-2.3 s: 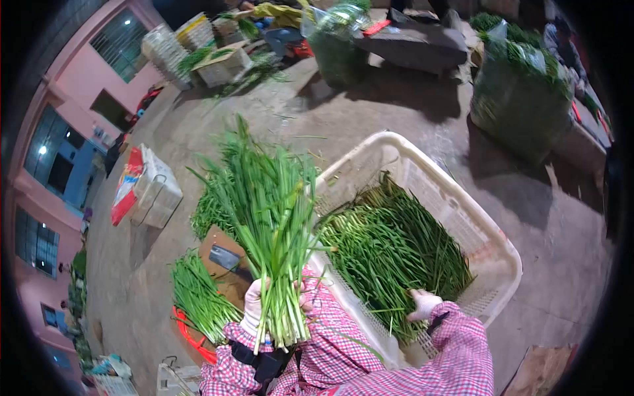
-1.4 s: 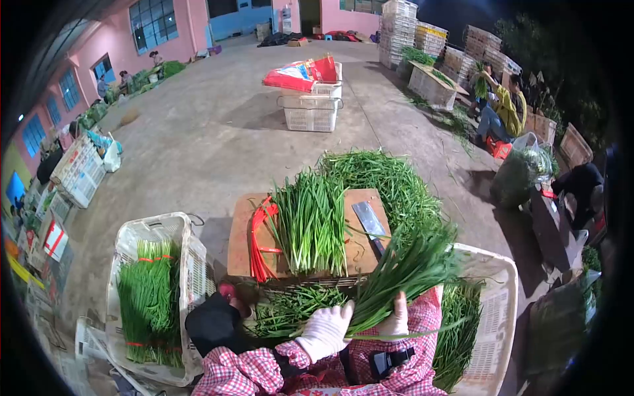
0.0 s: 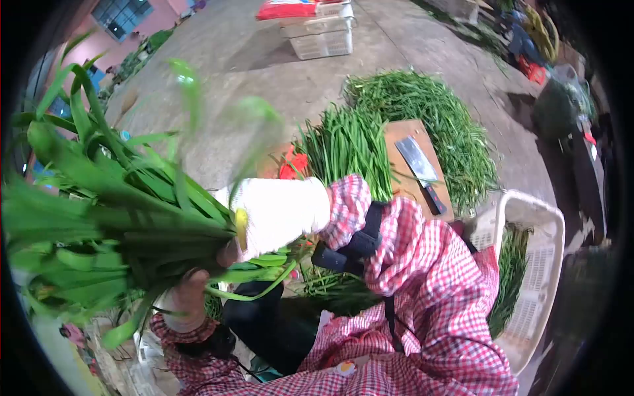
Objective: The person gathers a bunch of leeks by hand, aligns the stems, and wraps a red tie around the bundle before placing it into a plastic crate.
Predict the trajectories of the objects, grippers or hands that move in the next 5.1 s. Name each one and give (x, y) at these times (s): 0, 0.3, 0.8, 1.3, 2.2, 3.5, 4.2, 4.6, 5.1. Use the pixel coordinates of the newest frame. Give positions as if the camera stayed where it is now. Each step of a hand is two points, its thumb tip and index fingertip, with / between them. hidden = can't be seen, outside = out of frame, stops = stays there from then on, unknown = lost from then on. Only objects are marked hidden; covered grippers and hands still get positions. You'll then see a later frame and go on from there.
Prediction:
bunch of green leeks: (154, 233) (254, 281) (194, 254) (263, 176) (219, 296) (224, 287) (236, 299) (199, 278) (207, 301)
left hand: (192, 267)/(193, 238) (256, 280)/(260, 252) (173, 237)/(182, 225) (246, 170)/(248, 165) (156, 306)/(167, 290) (147, 298)/(154, 286) (156, 290)/(169, 280) (131, 287)/(139, 274) (139, 302)/(150, 285)
right hand: (223, 249)/(213, 233) (266, 300)/(251, 281) (473, 379)/(469, 359) outside (311, 309)/(304, 294) (308, 318)/(299, 316) (343, 348)/(349, 352) (400, 319)/(403, 311) (302, 345)/(296, 322)

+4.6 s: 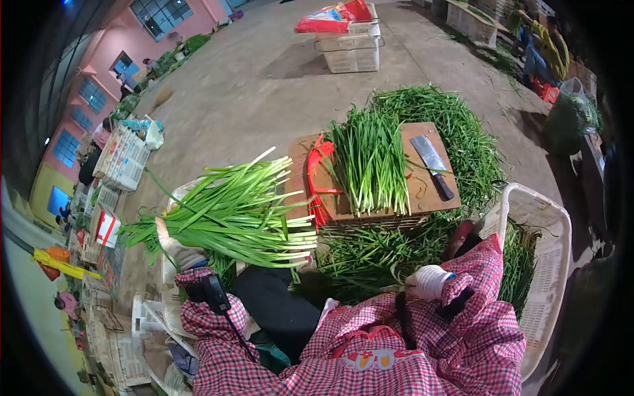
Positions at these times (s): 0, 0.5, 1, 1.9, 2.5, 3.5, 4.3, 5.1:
bunch of green leeks: (226, 220) (234, 225) (241, 223) (235, 220) (230, 229) (247, 217) (251, 227) (252, 232)
left hand: (158, 217)/(171, 204) (169, 214)/(187, 197) (167, 209)/(181, 205) (157, 208)/(172, 195) (158, 218)/(169, 208) (175, 209)/(191, 194) (174, 213)/(194, 197) (166, 207)/(185, 201)
right hand: (409, 292)/(412, 287) (317, 268)/(314, 250) (378, 286)/(373, 271) (362, 300)/(354, 278) (387, 305)/(395, 298) (370, 303)/(370, 307) (341, 238)/(330, 246) (359, 265)/(362, 258)

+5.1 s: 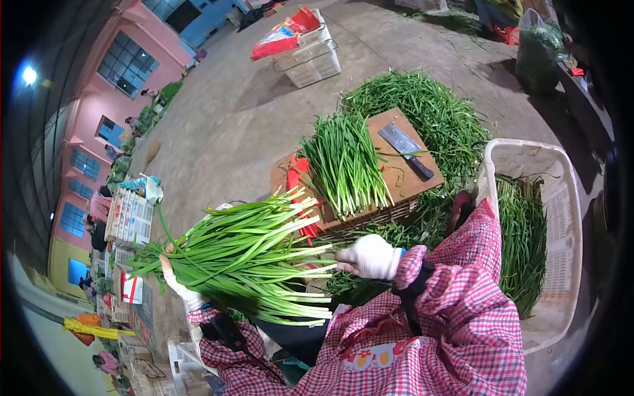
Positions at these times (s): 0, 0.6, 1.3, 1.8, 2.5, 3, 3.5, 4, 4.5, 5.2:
bunch of green leeks: (236, 259) (238, 258) (235, 262) (235, 268) (236, 273) (238, 278) (238, 282) (243, 283) (237, 290) (239, 305)
left hand: (162, 253)/(175, 246) (159, 250)/(173, 244) (178, 251)/(183, 244) (178, 262)/(186, 255) (180, 257)/(190, 265) (171, 273)/(178, 279) (167, 288)/(172, 284) (168, 305)/(173, 293) (175, 307)/(177, 306) (167, 323)/(174, 325)
right hand: (339, 267)/(342, 260) (308, 246)/(295, 244) (379, 272)/(377, 252) (342, 268)/(340, 274) (321, 259)/(319, 264) (387, 275)/(380, 259) (339, 282)/(343, 292) (335, 293)/(343, 302) (376, 269)/(375, 255) (395, 268)/(390, 250)

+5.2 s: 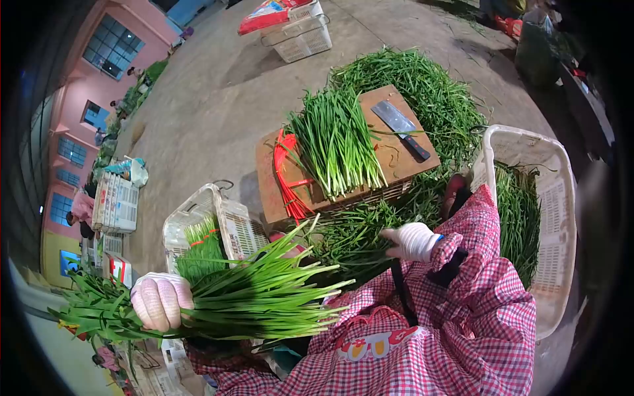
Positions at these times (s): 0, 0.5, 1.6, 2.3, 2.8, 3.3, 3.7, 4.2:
bunch of green leeks: (223, 302) (224, 323) (222, 330) (237, 341) (222, 337) (217, 240) (218, 242) (192, 260)
left hand: (147, 327)/(156, 328) (137, 357)/(150, 356) (140, 365)/(147, 366) (154, 387)/(165, 385) (135, 356)/(149, 361) (144, 237)/(157, 228) (152, 240)/(168, 227) (138, 237)/(148, 229)
right hand: (390, 254)/(384, 234) (375, 246)/(377, 238) (402, 268)/(400, 261) (315, 277)/(300, 270) (378, 285)/(364, 264) (327, 267)/(322, 271) (377, 245)/(368, 232) (301, 257)/(294, 233)

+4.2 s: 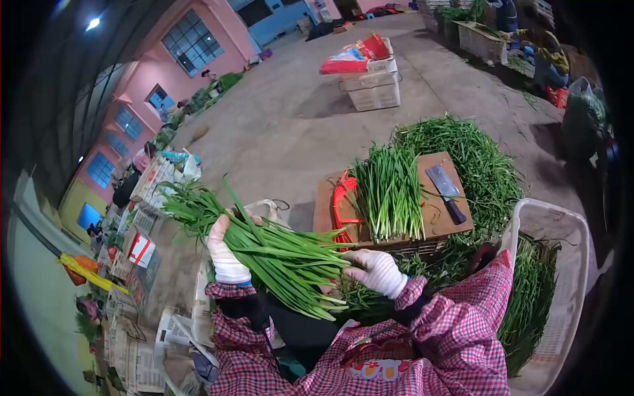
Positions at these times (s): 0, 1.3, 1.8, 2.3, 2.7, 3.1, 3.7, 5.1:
bunch of green leeks: (263, 247) (282, 256) (272, 256) (273, 257) (282, 260) (280, 258) (274, 264) (278, 279)
left hand: (222, 215)/(234, 212) (235, 219)/(248, 219) (211, 229)/(221, 234) (208, 238)/(214, 243) (213, 239)/(219, 245) (216, 237)/(219, 236) (210, 240)/(214, 241) (203, 273)/(214, 276)
right hand: (346, 273)/(346, 253) (358, 313)/(359, 304) (423, 315)/(423, 311) (398, 261)/(389, 259) (358, 268)/(346, 266) (403, 301)/(390, 309) (374, 297)/(364, 278) (362, 300)/(363, 286)

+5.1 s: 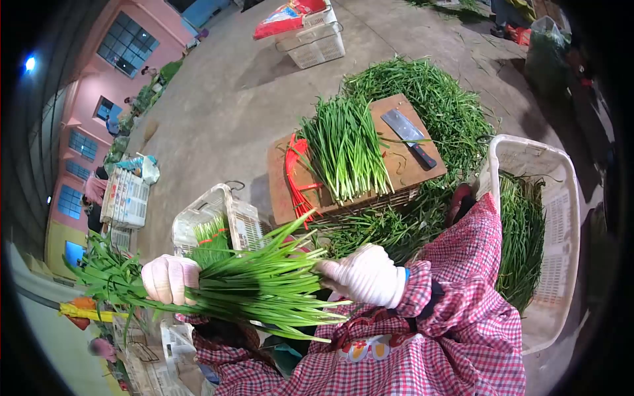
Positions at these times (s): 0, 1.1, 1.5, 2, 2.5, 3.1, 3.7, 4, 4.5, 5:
bunch of green leeks: (226, 285) (231, 237) (294, 210) (284, 248) (206, 259) (227, 251) (229, 252) (227, 247) (211, 259) (210, 260)
left hand: (147, 302)/(161, 300) (224, 228)/(230, 215) (304, 231)/(303, 210) (282, 254)/(296, 225) (178, 229)/(189, 228) (158, 251)/(170, 244) (165, 251)/(178, 244) (162, 257)/(172, 248) (174, 256)/(179, 249) (181, 256)/(183, 246)
right hand: (330, 284)/(327, 269) (296, 304)/(280, 221) (286, 240)/(295, 217) (303, 272)/(276, 262) (331, 261)/(321, 256) (343, 262)/(333, 256) (328, 267)/(325, 271) (379, 265)/(374, 249) (318, 233)/(313, 234) (308, 268)/(308, 265)

